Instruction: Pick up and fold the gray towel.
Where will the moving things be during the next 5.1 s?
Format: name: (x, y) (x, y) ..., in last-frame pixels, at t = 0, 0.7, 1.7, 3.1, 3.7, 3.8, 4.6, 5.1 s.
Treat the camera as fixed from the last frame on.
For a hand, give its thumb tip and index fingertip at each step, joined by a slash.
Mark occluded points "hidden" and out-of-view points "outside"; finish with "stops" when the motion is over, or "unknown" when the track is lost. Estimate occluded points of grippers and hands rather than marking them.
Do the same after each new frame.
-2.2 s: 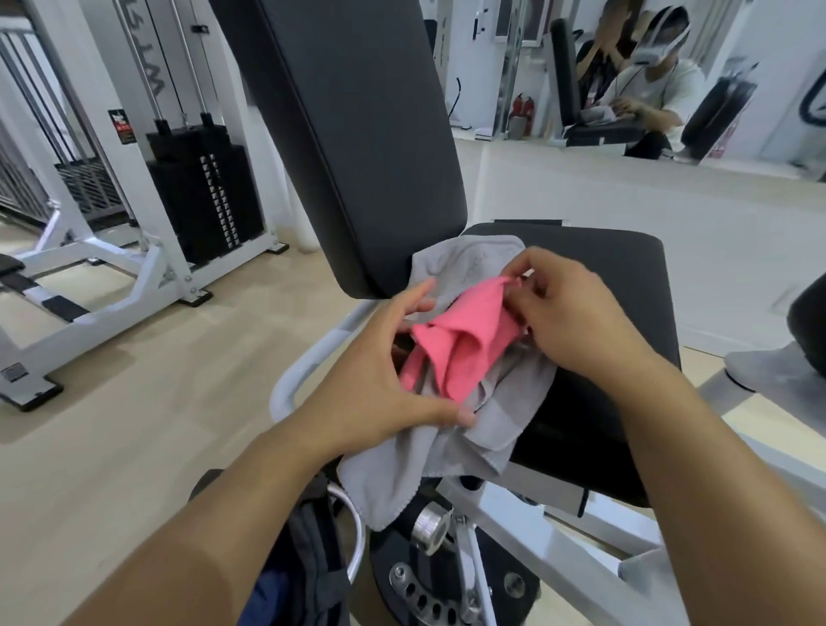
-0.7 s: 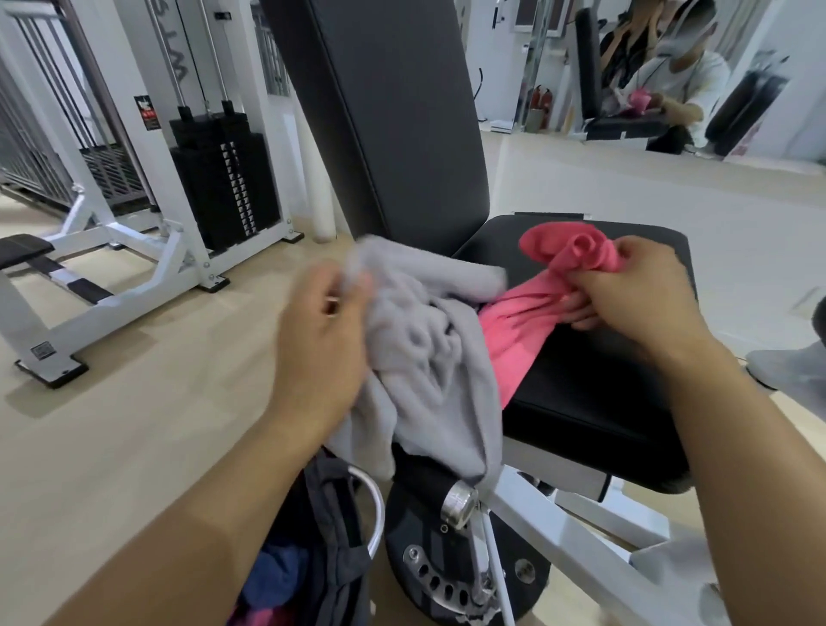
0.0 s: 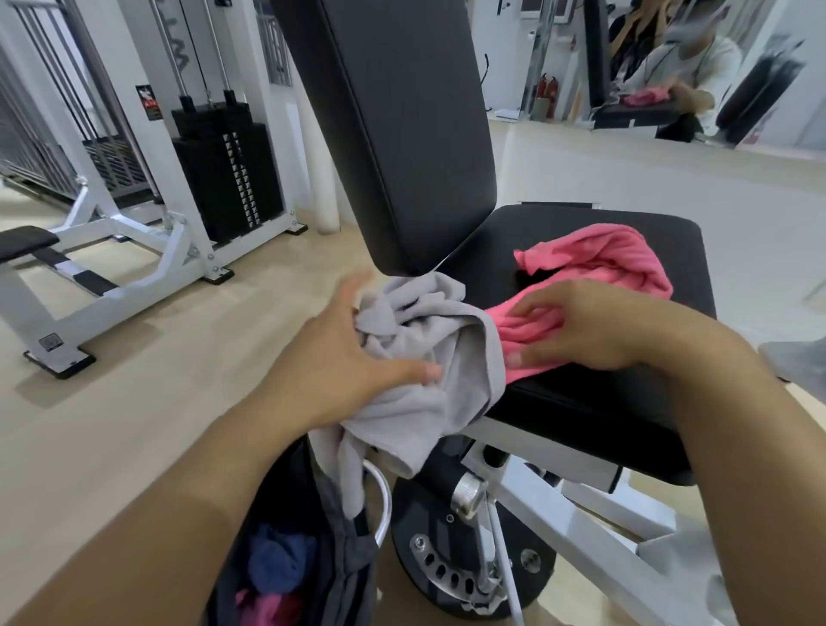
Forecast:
gray towel: (419, 368) (358, 398) (434, 457) (411, 449) (412, 474) (413, 477) (420, 486) (420, 489)
left hand: (444, 364)/(396, 295) (348, 339)/(323, 368) (415, 407)/(374, 430) (345, 356)/(345, 332) (374, 346)/(389, 352) (371, 345)/(390, 348) (392, 373)/(403, 353) (383, 375)/(388, 399)
right hand: (502, 360)/(508, 334) (394, 435)/(406, 389) (524, 360)/(500, 349) (440, 342)/(434, 343) (405, 357)/(427, 350) (406, 360)/(414, 354) (388, 351)/(397, 370) (392, 356)/(410, 387)

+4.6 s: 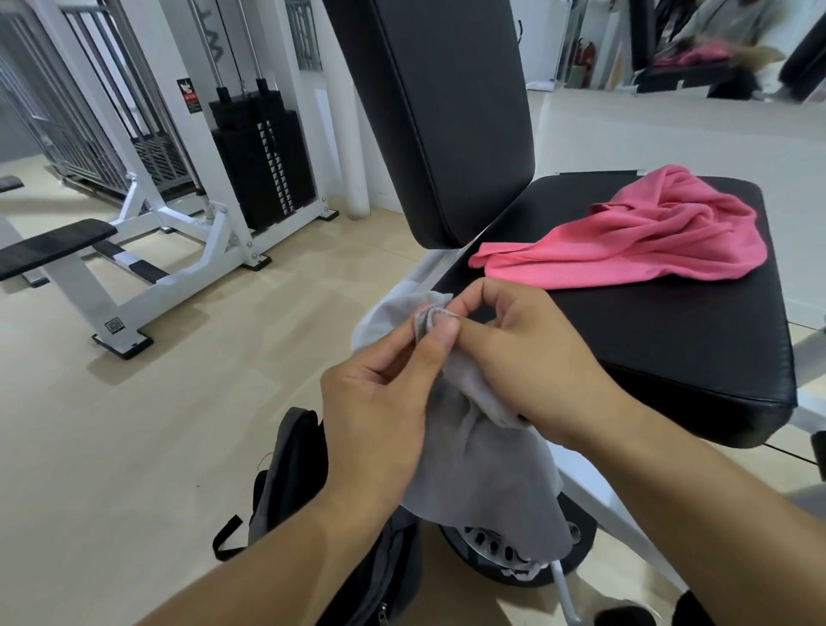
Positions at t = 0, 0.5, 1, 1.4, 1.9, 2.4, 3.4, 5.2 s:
gray towel: (471, 439) (472, 440) (383, 427) (248, 520) (245, 519) (267, 464) (274, 452) (347, 589)
left hand: (444, 331)/(451, 315) (433, 334)/(439, 357) (309, 298)/(340, 316) (144, 290)/(185, 306) (83, 340)/(118, 344) (75, 321)/(110, 350) (87, 299)/(122, 337) (304, 356)/(320, 375)
right hand: (437, 313)/(446, 331) (441, 318)/(461, 345) (372, 468)/(446, 426) outside/(371, 555) (320, 552)/(389, 499) (426, 395)/(444, 401) (444, 406)/(468, 411) outside

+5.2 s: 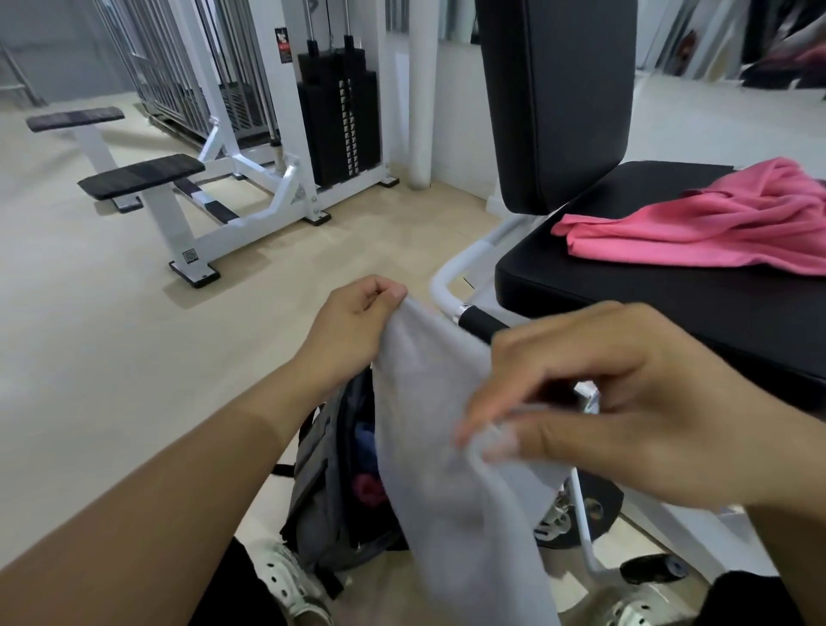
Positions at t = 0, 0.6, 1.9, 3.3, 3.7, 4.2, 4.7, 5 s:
gray towel: (445, 458) (472, 418) (451, 404) (377, 379) (359, 385) (371, 398) (465, 353) (490, 352)
left hand: (401, 285)/(412, 304) (460, 292)/(484, 315) (434, 282)/(433, 309) (358, 295)/(380, 268) (385, 290)/(382, 266) (302, 275)/(295, 276) (350, 270)/(351, 276) (367, 252)/(371, 271)
right hand: (464, 461)/(460, 450) (467, 309)/(486, 314) (460, 372)/(523, 373) (401, 421)/(425, 414) (394, 428)/(405, 418) (459, 413)/(452, 423) (580, 359)/(608, 354) (586, 289)/(641, 315)

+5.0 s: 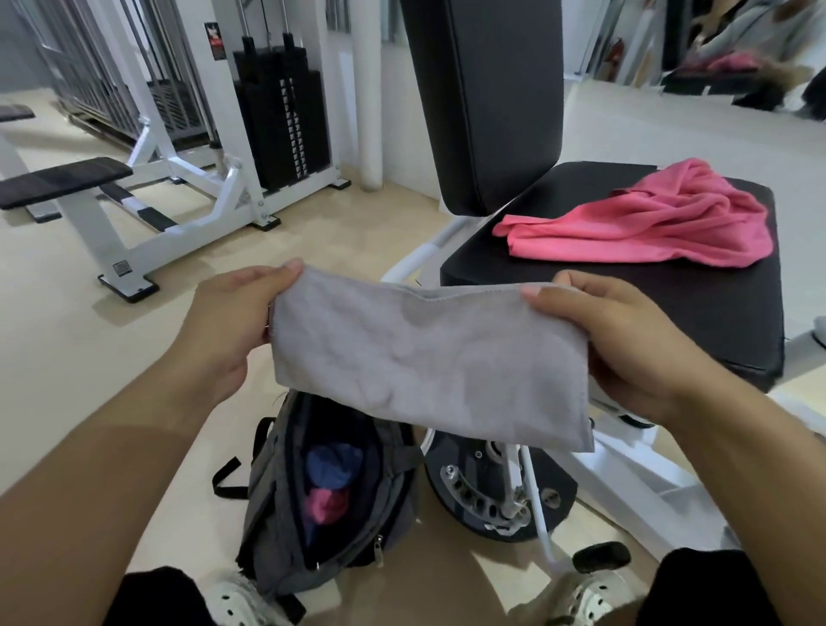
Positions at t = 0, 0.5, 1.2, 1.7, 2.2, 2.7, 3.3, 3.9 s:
gray towel: (432, 359) (429, 403) (426, 421) (419, 423) (452, 387) (475, 360) (468, 355) (466, 378)
left hand: (301, 261)/(307, 281) (436, 325)/(438, 327) (429, 343)/(426, 288) (415, 393)/(427, 372) (415, 315)/(433, 302) (458, 357)/(435, 295) (437, 329)/(408, 272) (455, 438)/(464, 294)
right hand: (520, 292)/(572, 315) (432, 356)/(463, 352) (443, 391)/(436, 309) (460, 427)/(437, 370) (484, 369)/(480, 303) (512, 303)/(524, 267) (518, 326)/(527, 269) (464, 355)/(464, 333)

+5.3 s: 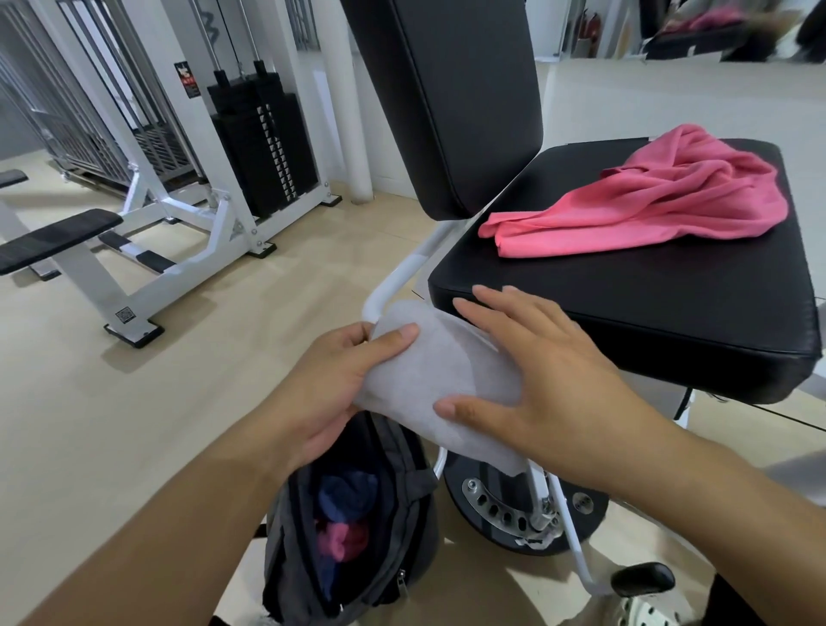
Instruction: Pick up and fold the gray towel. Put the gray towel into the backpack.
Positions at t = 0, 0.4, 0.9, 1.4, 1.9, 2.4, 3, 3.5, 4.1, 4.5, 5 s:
gray towel: (439, 377) (451, 379) (443, 373) (437, 332) (465, 408) (448, 408) (387, 428) (370, 466) (347, 443) (360, 462) (355, 461)
dark gray backpack: (348, 519) (348, 519) (348, 519) (348, 519) (348, 519) (348, 519) (348, 519) (326, 533) (346, 517) (354, 517) (355, 521)
left hand: (415, 333)/(415, 345) (449, 325)/(428, 306) (472, 435)/(453, 309) (392, 279)/(387, 304) (481, 435)/(480, 344) (456, 362)/(438, 332) (314, 307)/(350, 335) (320, 446)/(284, 422) (291, 465)/(313, 481) (294, 470)/(320, 473) (298, 485)/(324, 496)
right hand: (435, 406)/(452, 291) (424, 433)/(439, 274) (442, 423)/(425, 322) (496, 360)/(496, 297) (463, 390)/(471, 274) (436, 375)/(435, 288) (391, 399)/(396, 316) (373, 439)/(374, 390) (360, 429)/(348, 405) (366, 485)/(357, 429) (387, 472)/(351, 440)

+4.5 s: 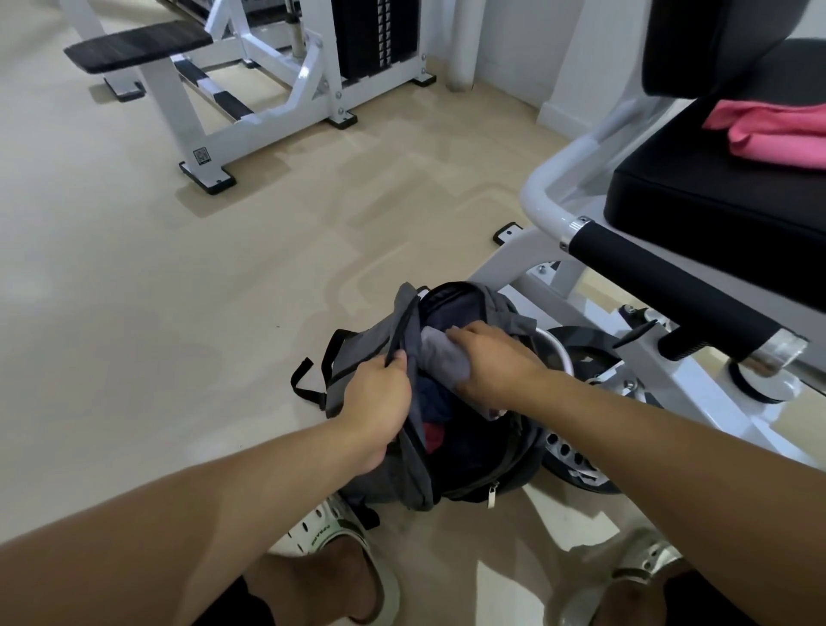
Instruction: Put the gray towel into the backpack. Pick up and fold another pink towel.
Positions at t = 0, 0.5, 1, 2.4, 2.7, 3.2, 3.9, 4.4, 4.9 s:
gray towel: (445, 358) (439, 356) (453, 370) (458, 335) (484, 348) stops
pink towel: (774, 133) (774, 133) (774, 133) (774, 133) (774, 133) (774, 133) outside outside outside
dark gray backpack: (432, 407) (428, 411) (446, 421) (447, 415) (465, 414) stops
left hand: (403, 345)/(415, 356) (399, 361)/(420, 378) (410, 382)/(434, 397) (441, 335)/(438, 328) (476, 245)/(475, 228) (702, 217)/(710, 175) (676, 233)/(676, 131) (574, 217)/(627, 181) (712, 272)/(690, 195)
right hand: (454, 381)/(450, 325) (474, 374)/(443, 335) (460, 362)/(447, 355) (463, 337)/(467, 306) (504, 271)/(525, 207) outside (749, 224)/(736, 237) (759, 238)/(787, 171) (755, 214)/(753, 212)

